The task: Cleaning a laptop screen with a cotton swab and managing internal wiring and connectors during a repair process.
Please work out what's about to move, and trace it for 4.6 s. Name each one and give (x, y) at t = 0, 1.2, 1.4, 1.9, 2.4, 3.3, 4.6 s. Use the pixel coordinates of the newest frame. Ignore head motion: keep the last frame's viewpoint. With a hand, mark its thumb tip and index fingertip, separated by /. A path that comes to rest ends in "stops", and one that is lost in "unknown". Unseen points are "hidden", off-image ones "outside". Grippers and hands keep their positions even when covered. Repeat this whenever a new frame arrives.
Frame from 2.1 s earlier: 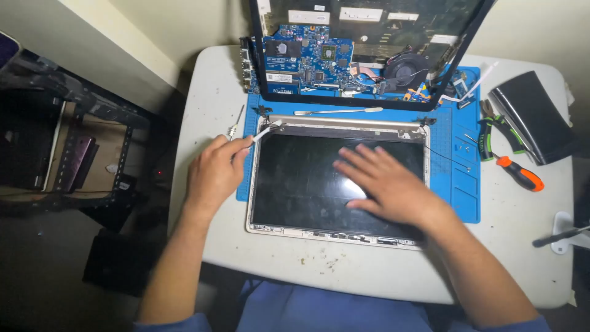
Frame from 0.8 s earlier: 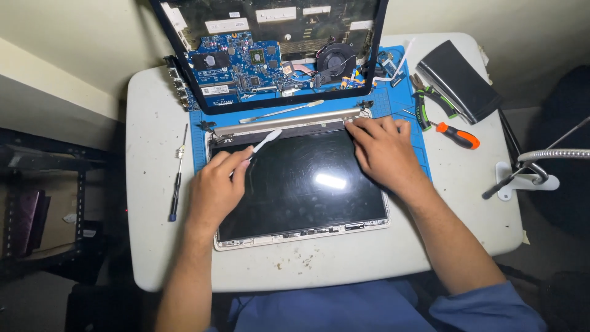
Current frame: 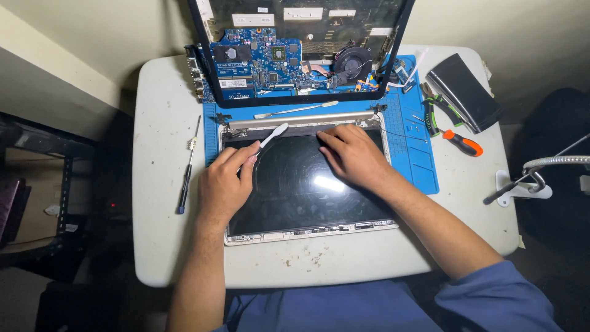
white toothbrush with black grip: (263, 144) (329, 143) (325, 133) (349, 134) (368, 150) (370, 166) (365, 231)
left hand: (253, 157)/(259, 147) (314, 154)/(320, 149) (310, 148)/(318, 141) (330, 143)/(342, 137) (349, 155)/(356, 154) (342, 176)/(363, 167) (339, 233)/(354, 232)
right hand: (321, 149)/(318, 137) (380, 131)/(389, 120) (381, 131)/(389, 122) (385, 130)/(391, 122) (387, 129)/(391, 122) (388, 129)/(391, 123) (385, 133)/(389, 125)

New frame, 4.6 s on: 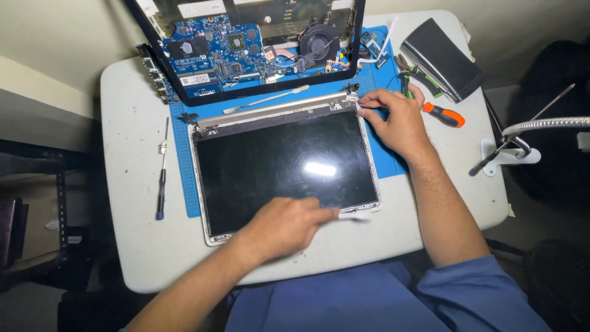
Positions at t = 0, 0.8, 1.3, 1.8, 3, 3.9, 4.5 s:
white toothbrush with black grip: (342, 216) (310, 204) (312, 230) (271, 214) (243, 173) (237, 168) (192, 151)
left hand: (316, 221)/(333, 218) (283, 221)/(304, 209) (281, 248)/(305, 228) (251, 227)/(264, 213) (227, 195)/(238, 176) (222, 191)/(232, 172) (180, 176)/(187, 158)

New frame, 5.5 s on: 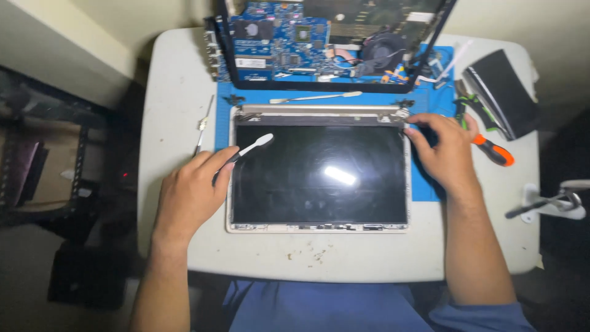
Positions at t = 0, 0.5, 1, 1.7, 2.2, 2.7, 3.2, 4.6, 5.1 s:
white toothbrush with black grip: (244, 151) (254, 149) (250, 147) (249, 148) (250, 147) (250, 148) (250, 148) (230, 133) (257, 185)
thin black antenna wire: (437, 111) (438, 127) (434, 130) (430, 136) (427, 137) (426, 140) (421, 130) (409, 127) (418, 137)
left hand: (231, 168)/(238, 151) (240, 160)/(243, 149) (238, 162)/(241, 150) (236, 163)/(241, 150) (237, 162)/(241, 150) (238, 162)/(241, 150) (238, 162)/(241, 150) (214, 156)/(223, 137) (236, 205)/(254, 189)
right hand: (407, 131)/(408, 123) (411, 126)/(404, 119) (413, 123)/(404, 122) (411, 126)/(403, 128) (412, 130)/(402, 128) (416, 129)/(402, 127) (396, 132)/(393, 126) (395, 135)/(394, 119) (355, 159)/(358, 131)

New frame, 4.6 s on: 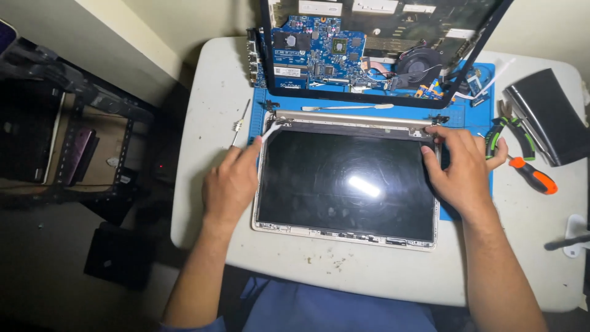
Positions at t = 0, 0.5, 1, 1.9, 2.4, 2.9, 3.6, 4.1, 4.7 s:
white toothbrush with black grip: (265, 136) (286, 188) (314, 237) (284, 216) (287, 154) (396, 161) (416, 198) (400, 134) (310, 128)
thin black antenna wire: (444, 144) (453, 154) (453, 154) (453, 154) (452, 134) (454, 136) (459, 137) (459, 136) (455, 133)
left hand: (248, 157)/(258, 140) (264, 205)/(283, 192) (287, 251)/(307, 242) (266, 234)/(277, 218) (267, 170)/(282, 159) (364, 173)/(393, 164) (385, 202)/(411, 200) (379, 138)/(395, 137) (292, 136)/(302, 136)
right hand: (428, 150)/(428, 134) (384, 171)/(390, 144) (378, 170)/(376, 144) (405, 160)/(398, 140) (452, 138)/(441, 125) (454, 137)/(439, 126) (445, 140)/(443, 124) stops

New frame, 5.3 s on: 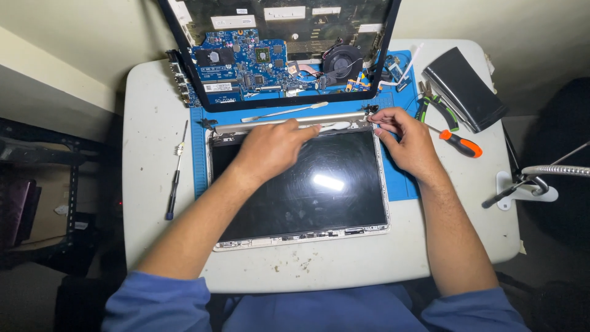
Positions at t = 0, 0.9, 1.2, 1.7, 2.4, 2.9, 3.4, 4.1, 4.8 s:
white toothbrush with black grip: (324, 129) (212, 158) (215, 166) (181, 136) (276, 113) (269, 111) stops
blue-handled precision screwdriver: (178, 170) (178, 170) (178, 170) (178, 170) (178, 170) (171, 184) (149, 204) (167, 132) (174, 128)
thin black antenna wire: (384, 121) (384, 121) (383, 121) (383, 122) (384, 124) (380, 123) (384, 131) (391, 143) (391, 143)
left hand: (299, 138)/(317, 133) (196, 179)/(207, 162) (196, 186)/(208, 169) (158, 154)/(165, 140) (245, 118)/(256, 100) (175, 193)/(167, 198) (134, 219)/(135, 207) (173, 124)/(169, 123) (176, 117)/(172, 115)
right hand: (376, 129)/(375, 114) (377, 129)/(374, 117) (376, 129)/(375, 117) (376, 130)/(374, 117) (376, 130)/(373, 119) (377, 130)/(373, 118) (354, 137)/(357, 130) (257, 184)/(250, 152) (258, 183)/(250, 152)

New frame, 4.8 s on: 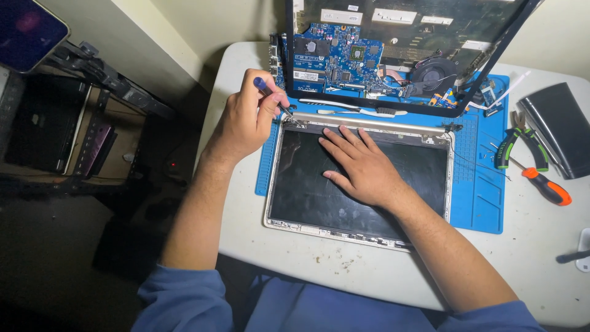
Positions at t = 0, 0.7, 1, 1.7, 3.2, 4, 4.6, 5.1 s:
blue-handled precision screwdriver: (277, 101) (293, 108) (297, 104) (297, 107) (297, 108) (286, 105) (309, 146) (313, 149)
left hand: (279, 93)/(275, 90) (296, 89)/(284, 97) (300, 112)/(300, 88) (293, 81)/(300, 86) (293, 77)/(296, 88) (291, 101)/(262, 95) (291, 146)/(285, 163) (297, 152)/(289, 162)

